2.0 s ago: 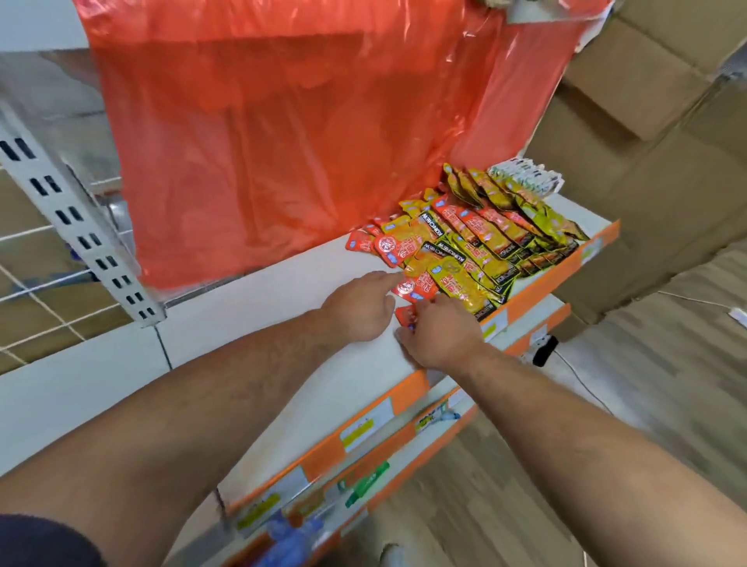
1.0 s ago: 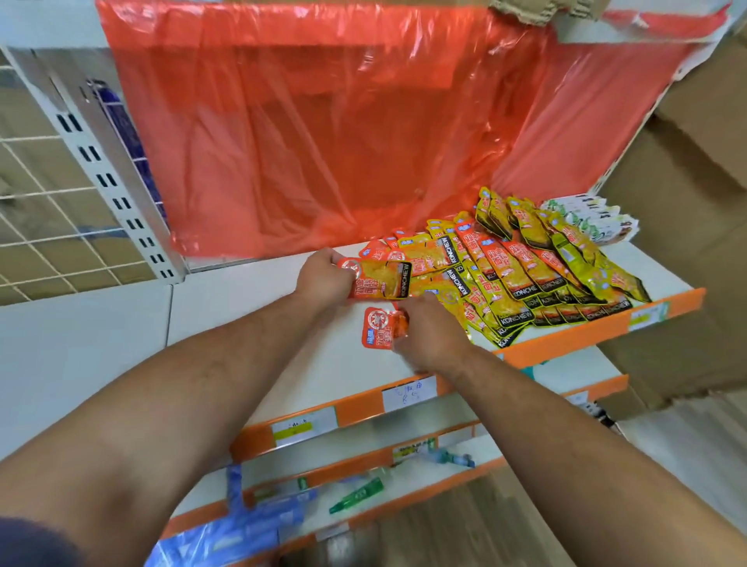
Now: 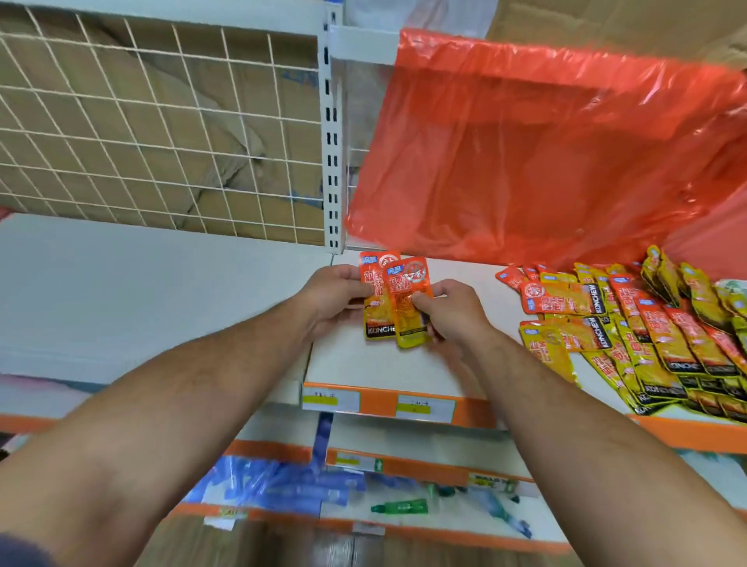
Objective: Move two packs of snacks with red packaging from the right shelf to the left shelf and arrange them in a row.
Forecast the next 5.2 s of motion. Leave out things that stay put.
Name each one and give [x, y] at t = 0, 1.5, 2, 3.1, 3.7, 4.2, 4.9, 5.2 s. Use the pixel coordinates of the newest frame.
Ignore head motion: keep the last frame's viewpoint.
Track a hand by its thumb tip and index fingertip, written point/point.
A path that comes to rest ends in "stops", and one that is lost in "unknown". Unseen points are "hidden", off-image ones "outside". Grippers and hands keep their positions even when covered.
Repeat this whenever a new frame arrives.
red snack pack: [376, 296] outside outside outside outside stops
red snack pack: [410, 302] outside [21, 223] outside outside outside outside outside
left hand: [374, 295]/[379, 287] outside outside outside outside outside outside outside
right hand: [417, 297]/[425, 301] [9, 238]/[16, 235] [38, 227]/[42, 222] [13, 229]/[13, 232] [5, 225]/[12, 233] outside/[25, 226] outside/[12, 223] outside

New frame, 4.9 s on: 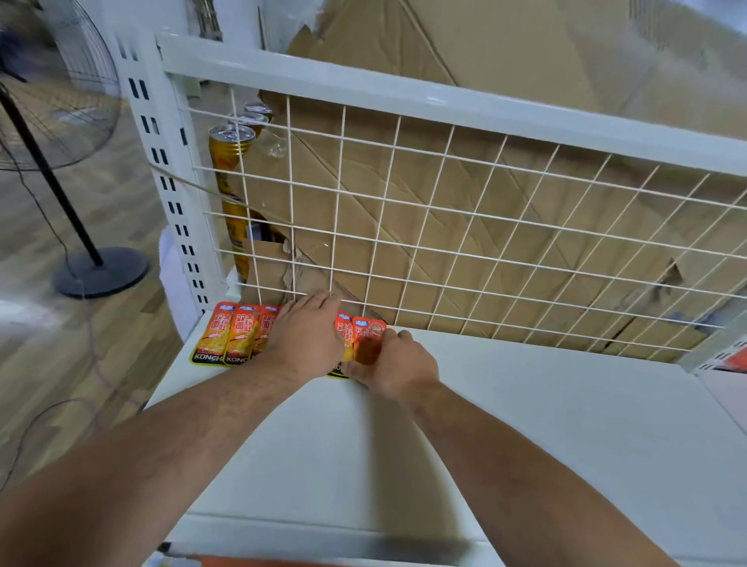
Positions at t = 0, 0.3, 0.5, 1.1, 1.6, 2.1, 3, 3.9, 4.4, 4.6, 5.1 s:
red snack pack: [371, 344] [383, 328] [388, 337] [369, 345] stops
left hand: [337, 323]/[337, 285] [335, 324]/[335, 283] [335, 324]/[333, 283] [329, 323]/[327, 287] [356, 327]/[354, 295] [489, 373]/[482, 335] outside outside outside outside outside
right hand: [345, 361]/[383, 341] [386, 331]/[395, 345] [397, 343]/[396, 344] [389, 345]/[387, 351] [394, 340]/[402, 344] [505, 398]/[522, 357] outside outside outside outside outside

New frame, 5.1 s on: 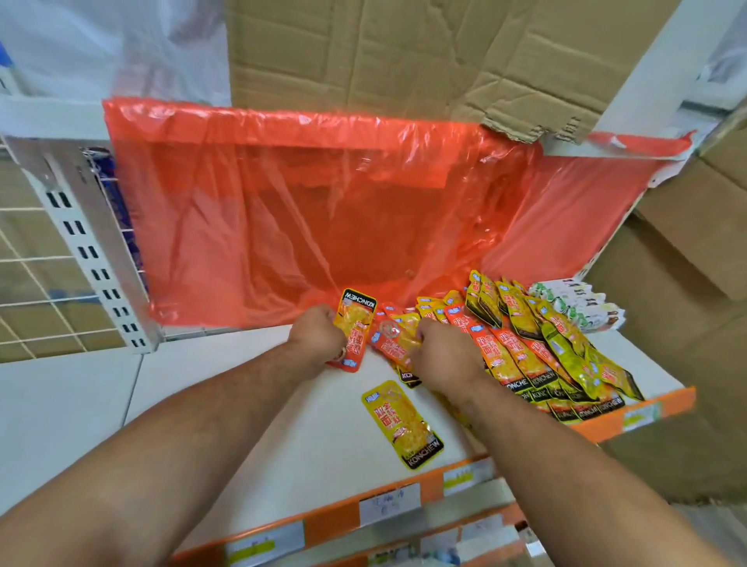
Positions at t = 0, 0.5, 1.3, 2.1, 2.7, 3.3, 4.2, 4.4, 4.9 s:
red snack pack: [353, 330] [285, 341] [151, 387] outside outside outside outside outside outside
red snack pack: [396, 346] [337, 342] [225, 369] [41, 484] outside outside outside outside outside
left hand: [337, 340]/[335, 331] [281, 352]/[279, 338] [173, 364]/[177, 355] outside outside outside outside outside outside
right hand: [421, 348]/[420, 342] [344, 347]/[361, 348] [228, 376]/[239, 380] [31, 501]/[53, 508] outside outside outside outside outside

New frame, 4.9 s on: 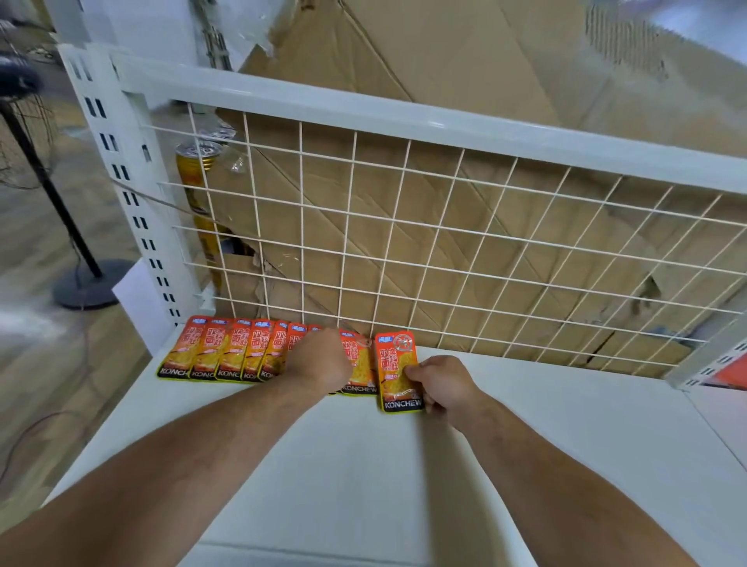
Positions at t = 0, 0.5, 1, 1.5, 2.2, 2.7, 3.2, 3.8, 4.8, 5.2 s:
red snack pack: [398, 371] [395, 369] [400, 365] [382, 366] stops
left hand: [340, 360]/[336, 357] [342, 359]/[338, 353] [357, 366]/[358, 353] [346, 330]/[340, 311] [363, 342]/[359, 314] [477, 407]/[473, 366] [731, 552]/[697, 481] outside outside outside
right hand: [408, 372]/[417, 381] [407, 370]/[417, 381] [409, 367]/[421, 378] [394, 369]/[400, 379] [396, 353]/[403, 367] [501, 439]/[523, 400] outside outside outside outside

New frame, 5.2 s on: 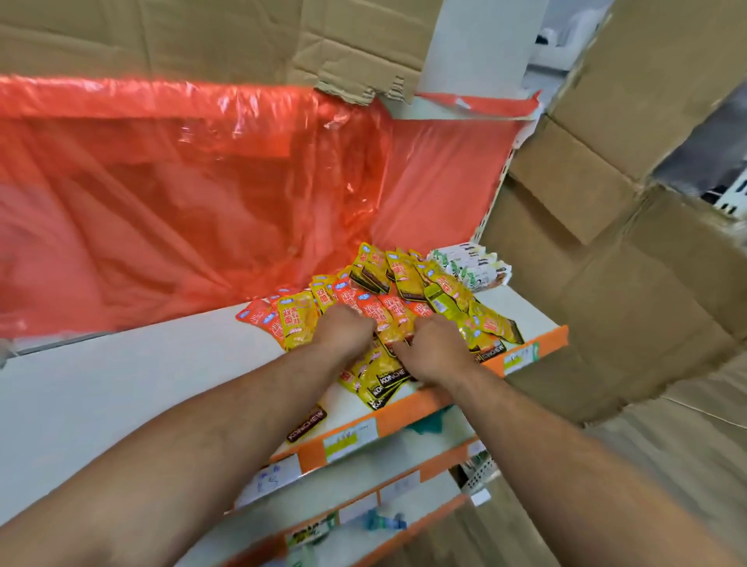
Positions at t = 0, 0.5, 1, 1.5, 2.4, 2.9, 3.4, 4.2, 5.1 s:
red snack pack: [373, 316] [358, 309] [333, 337] [212, 373] outside outside outside outside outside
red snack pack: [399, 316] [383, 321] [354, 335] [244, 367] outside outside outside outside outside
left hand: [370, 326]/[369, 336] [368, 329]/[365, 326] [328, 344]/[329, 339] [209, 379]/[203, 379] outside outside outside outside outside
right hand: [392, 339]/[417, 334] [389, 319]/[399, 331] [347, 336]/[360, 335] [253, 369]/[273, 360] outside outside outside outside outside

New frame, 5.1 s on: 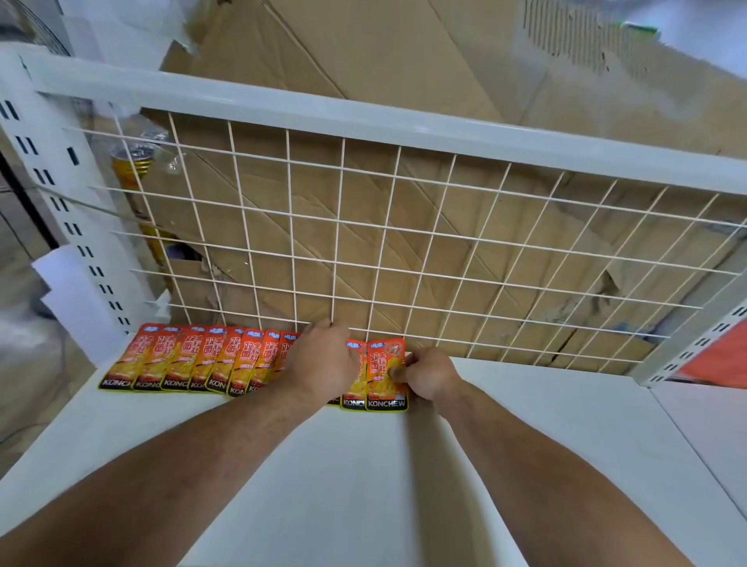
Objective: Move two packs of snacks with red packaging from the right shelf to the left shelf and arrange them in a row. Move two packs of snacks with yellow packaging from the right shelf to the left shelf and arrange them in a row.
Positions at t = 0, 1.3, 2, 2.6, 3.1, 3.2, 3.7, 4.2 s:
left hand: [352, 341]/[346, 331] [510, 412]/[501, 377] outside outside outside outside outside outside
right hand: [388, 375]/[397, 373] [526, 428]/[547, 393] outside outside outside outside outside outside

